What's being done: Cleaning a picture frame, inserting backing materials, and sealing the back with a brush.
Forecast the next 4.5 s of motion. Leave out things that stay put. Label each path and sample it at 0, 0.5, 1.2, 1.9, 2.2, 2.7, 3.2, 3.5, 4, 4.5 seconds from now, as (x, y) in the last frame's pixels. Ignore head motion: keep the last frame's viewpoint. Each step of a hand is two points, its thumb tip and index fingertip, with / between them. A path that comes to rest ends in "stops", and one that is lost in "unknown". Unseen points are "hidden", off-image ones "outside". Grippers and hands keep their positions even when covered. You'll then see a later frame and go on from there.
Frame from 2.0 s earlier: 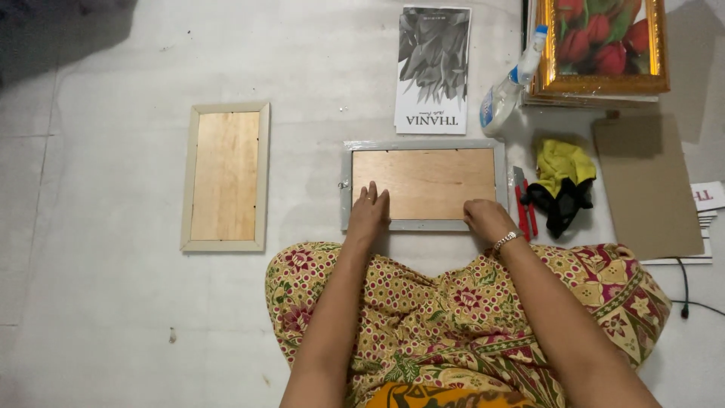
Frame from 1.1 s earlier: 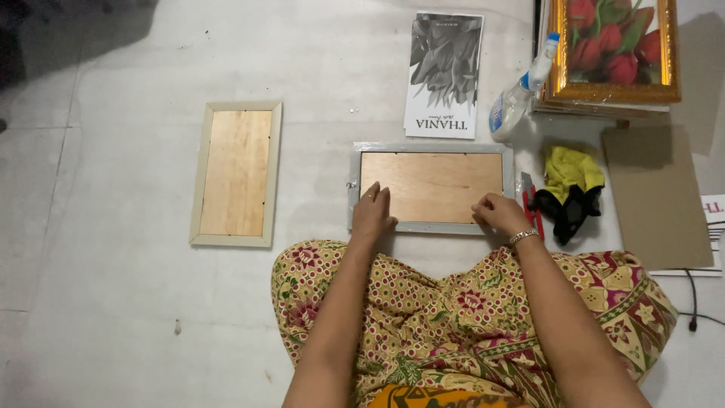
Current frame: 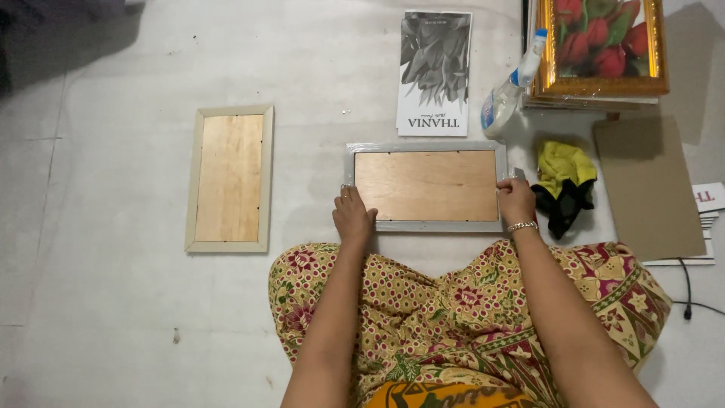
yellow and black cloth: (565, 185) (565, 185) (565, 185) (565, 185) (565, 185) (565, 185) (565, 185) (592, 181) (608, 187) (594, 187)
left hand: (376, 213)/(353, 189) (374, 212)/(354, 188) (374, 211)/(353, 188) (376, 210)/(356, 188) (367, 202)/(346, 184) (355, 195)/(344, 184) (355, 198)/(341, 185) (351, 200)/(339, 185) (356, 199)/(342, 185) (357, 197)/(343, 183)
right hand: (505, 190)/(498, 186) (501, 193)/(497, 186) (498, 191)/(494, 187) (499, 189)/(495, 189) (513, 185)/(508, 179) (495, 186)/(504, 180) (519, 184)/(515, 176) (573, 182)/(589, 165) (562, 186)/(576, 187) (556, 180)/(567, 187)

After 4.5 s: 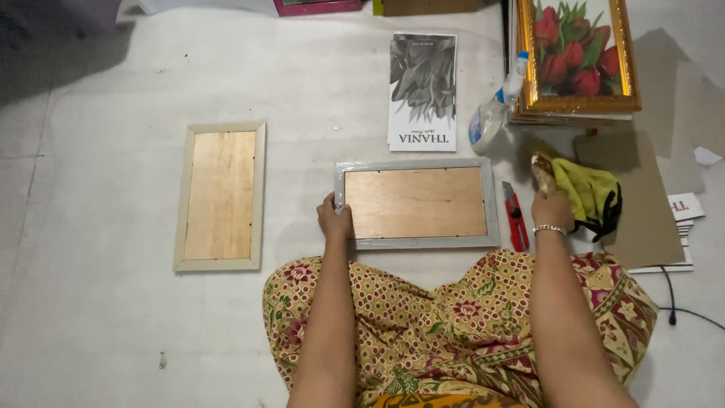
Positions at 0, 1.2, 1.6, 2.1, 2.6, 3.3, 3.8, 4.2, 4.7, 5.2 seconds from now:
wide wooden paintbrush: (545, 181) (510, 210) (509, 164) (498, 156) (456, 221) (355, 222) (489, 215) (366, 217) (374, 176) (370, 181)
left hand: (349, 208)/(335, 194) (355, 201)/(337, 192) (353, 199)/(337, 193) (353, 197)/(338, 193) (335, 190)/(336, 194) (302, 193)/(305, 195) (315, 192)/(317, 194) stops
right hand: (541, 191)/(552, 198) (501, 216)/(496, 212) (496, 166)/(494, 161) (483, 156)/(484, 150) (458, 233)/(455, 230) (348, 234)/(349, 230) (488, 229)/(497, 226) (362, 228)/(366, 224) (362, 177)/(369, 174) (357, 178)/(359, 173)

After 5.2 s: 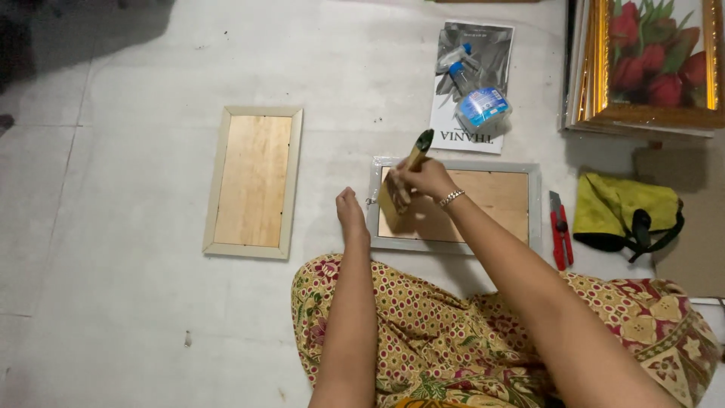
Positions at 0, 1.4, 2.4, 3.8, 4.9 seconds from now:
wide wooden paintbrush: (406, 181) (426, 177) (519, 181) (469, 191) (412, 187)
right hand: (393, 178)/(395, 172) (429, 184)/(424, 171) (521, 189)/(521, 180) (461, 196)/(461, 181) (407, 197)/(406, 184)

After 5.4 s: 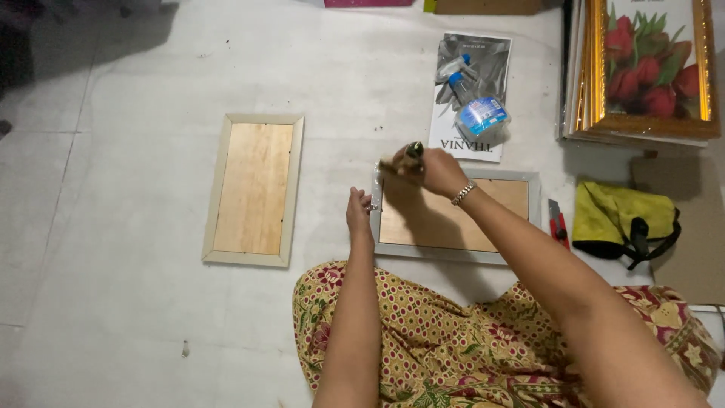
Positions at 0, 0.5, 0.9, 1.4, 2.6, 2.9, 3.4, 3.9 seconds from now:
wide wooden paintbrush: (403, 165) (403, 152) (477, 175) (443, 183) (440, 217) (563, 218) (422, 225) (555, 216)
right hand: (395, 176)/(407, 170) (393, 157)/(401, 147) (477, 178)/(480, 170) (437, 188)/(443, 177) (430, 218)/(445, 212) (554, 226)/(570, 233) (419, 228)/(429, 221) (547, 219)/(552, 204)

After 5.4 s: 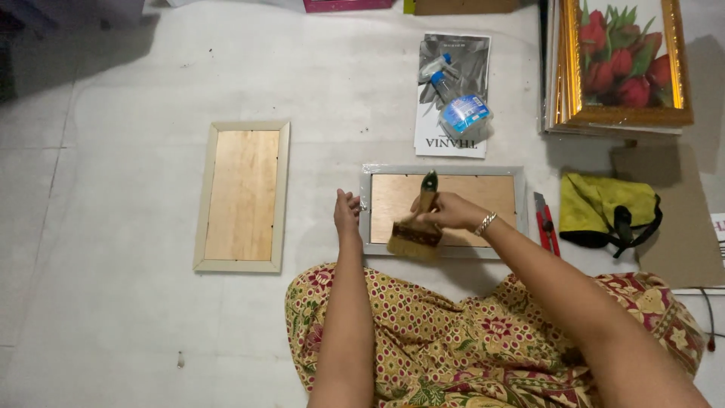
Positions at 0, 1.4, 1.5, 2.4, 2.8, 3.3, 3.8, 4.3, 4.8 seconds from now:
wide wooden paintbrush: (420, 221) (390, 193) (390, 166) (384, 164) (516, 181) (403, 190) (538, 198) (400, 213) (529, 211)
right hand: (420, 219)/(417, 211) (385, 196)/(389, 191) (384, 169)/(393, 160) (383, 163)/(388, 147) (516, 182)/(522, 172) (402, 192)/(409, 180) (537, 197)/(548, 191) (400, 216)/(405, 204) (512, 209)/(525, 204)

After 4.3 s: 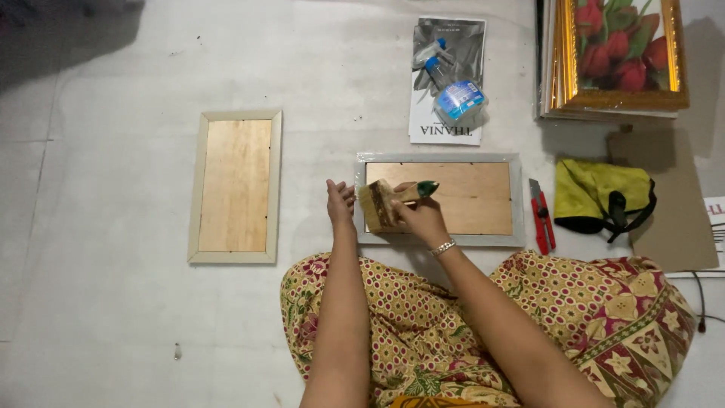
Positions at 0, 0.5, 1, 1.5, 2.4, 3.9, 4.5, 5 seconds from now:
wide wooden paintbrush: (392, 201) (520, 195) (462, 218) (557, 168) (567, 169) stops
clear spray bottle with blue nozzle: (454, 91) (454, 91) (454, 91) (454, 91) (445, 83) (524, 102) (522, 96) (522, 96)
left hand: (328, 177)/(345, 181) (331, 177)/(346, 183) (330, 178)/(344, 183) (330, 177)/(343, 182) (358, 182)/(350, 182) (363, 184)/(353, 181) (359, 185)/(352, 181) (357, 192)/(354, 186)
right hand: (392, 204)/(397, 192) (503, 194)/(516, 189) (463, 221)/(468, 208) (562, 182)/(543, 173) (446, 89)/(451, 79) (510, 107)/(524, 100) (535, 164)/(532, 151) (514, 192)/(522, 177)

